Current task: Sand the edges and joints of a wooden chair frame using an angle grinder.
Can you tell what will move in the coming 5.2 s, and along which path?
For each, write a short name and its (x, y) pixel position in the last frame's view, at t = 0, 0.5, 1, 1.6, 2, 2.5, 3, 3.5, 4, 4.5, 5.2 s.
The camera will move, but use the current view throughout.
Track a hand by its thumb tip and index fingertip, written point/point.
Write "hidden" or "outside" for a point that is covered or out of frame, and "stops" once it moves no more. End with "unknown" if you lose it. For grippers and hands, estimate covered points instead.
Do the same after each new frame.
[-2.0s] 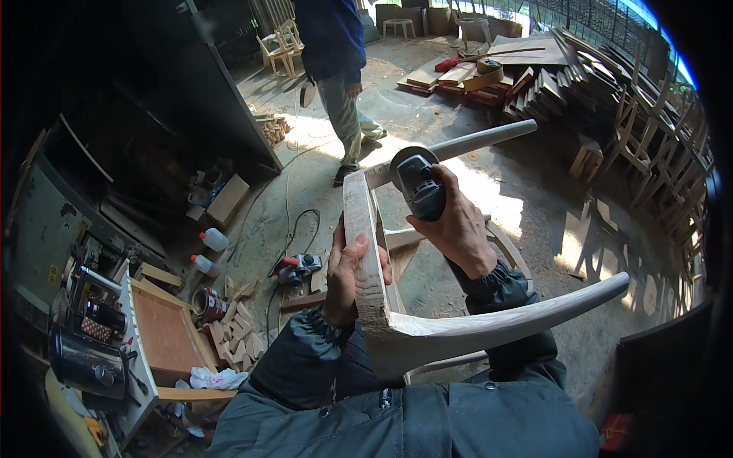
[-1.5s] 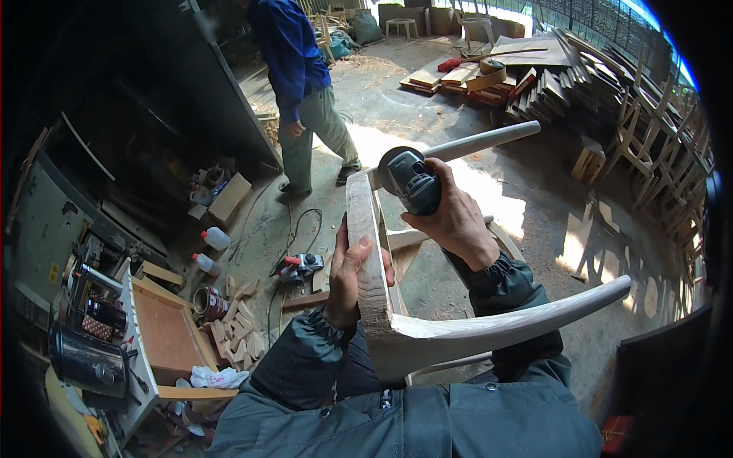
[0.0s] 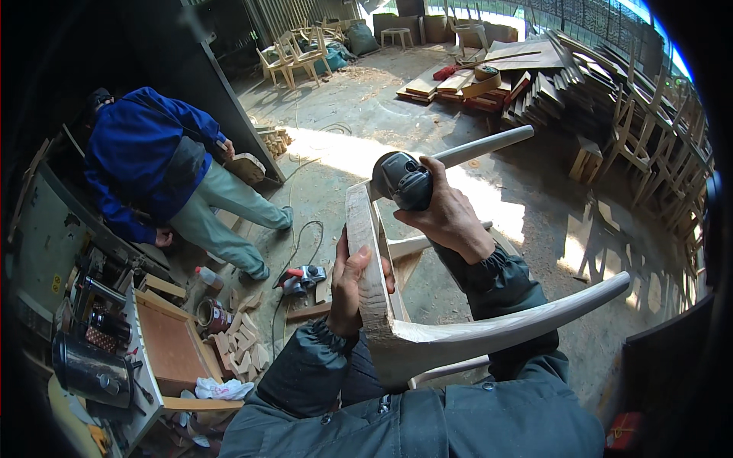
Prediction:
angle grinder: (410, 187) (413, 182) (427, 181) (428, 199) (410, 202) (409, 202) (417, 196) (433, 189) (411, 207) (479, 251) (506, 331)
left hand: (360, 250)/(366, 230) (358, 250)/(363, 232) (361, 249)/(366, 231) (360, 249)/(372, 243) (359, 248)/(370, 244) (361, 248)/(370, 234) (358, 248)/(360, 227) (358, 250)/(358, 228) (361, 249)/(364, 226) (356, 247)/(369, 239) (356, 349)/(363, 306)
right hand: (401, 216)/(424, 159) (402, 210)/(427, 153) (416, 206)/(444, 155) (416, 223)/(443, 174) (398, 229)/(426, 176) (397, 230)/(424, 176) (404, 225)/(430, 169) (420, 211)/(451, 164) (397, 233)/(426, 182) (461, 257)/(499, 238) (525, 300)/(542, 298)

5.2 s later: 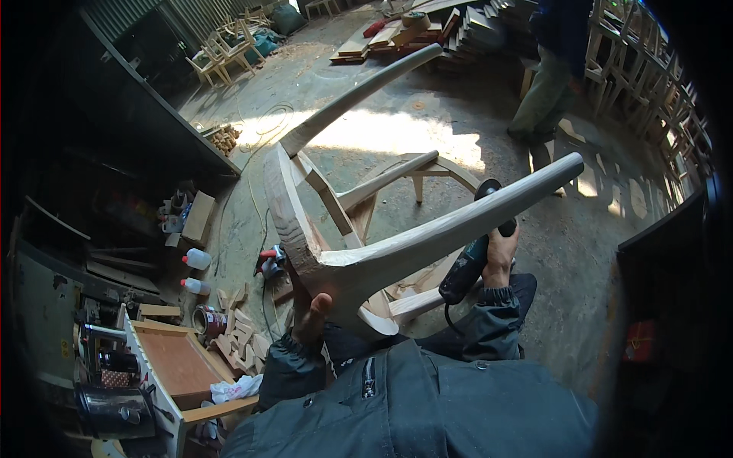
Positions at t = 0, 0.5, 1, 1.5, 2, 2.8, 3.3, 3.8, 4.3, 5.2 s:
wooden chair frame: (344, 258) (389, 244) (366, 235) (396, 210) (404, 212) (410, 217) stops
angle grinder: (475, 252) (540, 262) (578, 308) (581, 300) (492, 258) (460, 266) (438, 277) (435, 276) (447, 270) (417, 277)
left hand: (305, 293)/(312, 254) (426, 249)/(411, 160) (474, 108)/(456, 98) (330, 157)/(323, 157) (379, 238)/(372, 240) (381, 282)/(381, 282) (430, 275)/(449, 290) (429, 272)/(439, 279) (440, 267)/(451, 279) (414, 272)/(431, 277)
right hand: (485, 216)/(506, 212) (559, 239)/(571, 244) (606, 297)/(604, 301) (612, 293)/(598, 285) (485, 257)/(508, 229) (447, 275)/(465, 250) (429, 291)/(442, 263) (426, 289)/(441, 264) (436, 282)/(451, 260) (414, 287)/(426, 263)

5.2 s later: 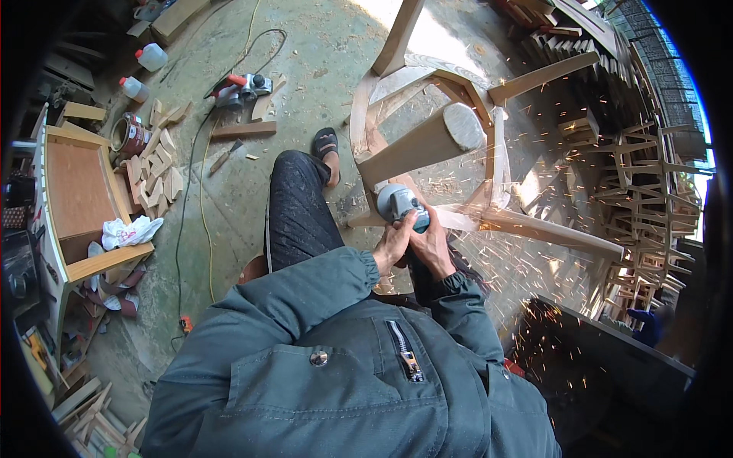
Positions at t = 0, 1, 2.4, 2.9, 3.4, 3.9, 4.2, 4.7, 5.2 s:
angle grinder: (407, 213) (419, 206) (442, 237) (436, 225) (420, 195) (394, 155) (390, 132) (415, 158) (390, 142)
left hand: (414, 209)/(416, 219) (423, 201)/(412, 220) (447, 233)/(439, 239) (443, 221)/(440, 232) (422, 192)/(422, 204) (391, 154)/(389, 166) (384, 133)/(383, 146) (412, 153)/(414, 164) (387, 146)/(384, 157)
right hand: (401, 222)/(422, 203) (411, 213)/(432, 199) (432, 243)/(452, 231) (431, 233)/(449, 223) (415, 206)/(432, 188) (392, 169)/(404, 148) (385, 146)/(399, 128) (408, 169)/(426, 150) (388, 158)/(401, 139)

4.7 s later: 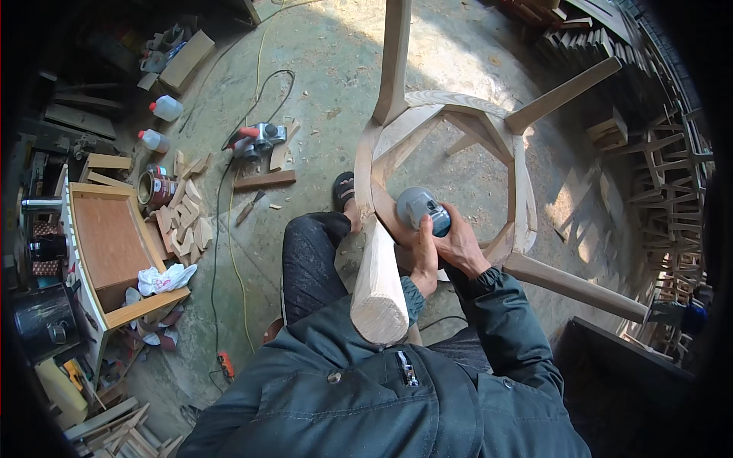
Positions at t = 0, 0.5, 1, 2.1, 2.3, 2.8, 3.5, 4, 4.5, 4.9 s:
angle grinder: (427, 215) (400, 200) (478, 249) (406, 173) (390, 172) (371, 192) (374, 190) (366, 185) (369, 162) (386, 168)
left hand: (422, 213)/(429, 217) (396, 205)/(399, 210) (415, 290)/(389, 264) (455, 263)/(418, 254) (454, 264)/(418, 252) (453, 269)/(420, 255) (449, 266)/(419, 256) (460, 269)/(429, 252) (465, 272)/(441, 250) (461, 267)/(429, 253)
right hand: (418, 231)/(440, 203) (396, 221)/(413, 192) (462, 253)/(483, 225) (414, 195)/(404, 155) (400, 194)/(387, 153) (392, 207)/(364, 174) (397, 205)/(368, 172) (380, 201)/(362, 163) (380, 178)/(365, 141) (399, 188)/(380, 146)

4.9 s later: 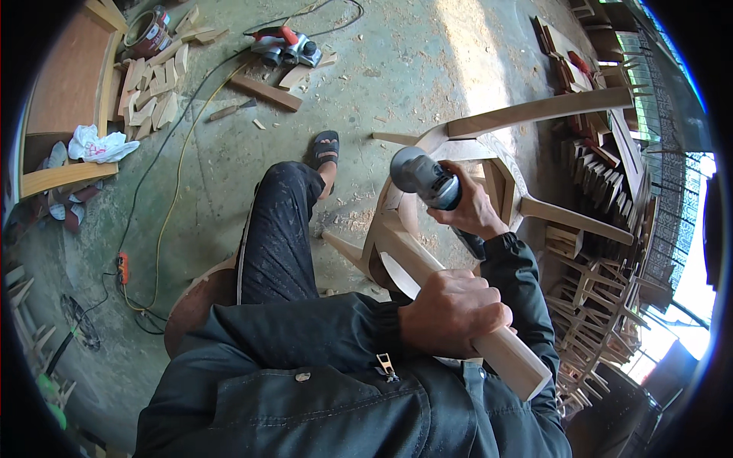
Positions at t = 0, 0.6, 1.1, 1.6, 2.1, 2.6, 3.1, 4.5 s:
wooden chair frame: (441, 213) (449, 215) (451, 212) (468, 215) (474, 233) (476, 265) (481, 273) (476, 265)
angle grinder: (433, 184) (402, 197) (445, 196) (437, 172) (456, 206) (425, 338) (436, 315) hidden
left hand: (506, 336)/(497, 319) (503, 334)/(495, 319) (501, 335)/(493, 321) (494, 334)/(488, 318) (483, 316)/(480, 311) (475, 281)/(464, 270) (473, 268)/(454, 265) (464, 250)/(445, 247)
right hand: (433, 210)/(441, 162) (413, 222)/(402, 178) (444, 224)/(450, 180) (433, 190)/(453, 162) (447, 219)/(472, 204) (427, 330)/(441, 326) (426, 315)/(440, 314) unknown

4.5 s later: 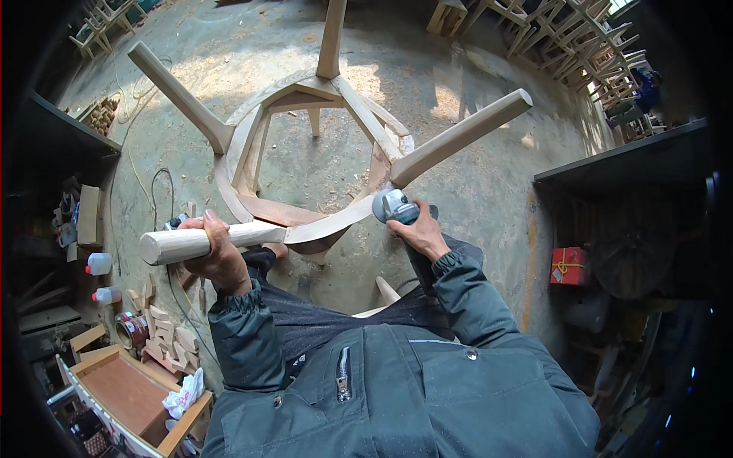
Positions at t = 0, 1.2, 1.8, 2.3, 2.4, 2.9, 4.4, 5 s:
wooden chair frame: (309, 160) (291, 171) (302, 169) (289, 181) (291, 181) (296, 173) (300, 168) (309, 165)
angle grinder: hidden (371, 217) (397, 213) (333, 232) (320, 233) (382, 220) (314, 239) (351, 220)
left hand: (206, 213)/(207, 225) (219, 207)/(218, 218) (208, 209)/(211, 219) (220, 207)/(215, 216) (223, 203)/(216, 213) (214, 208)/(212, 217) (216, 209)/(213, 218) (212, 212)/(209, 222)

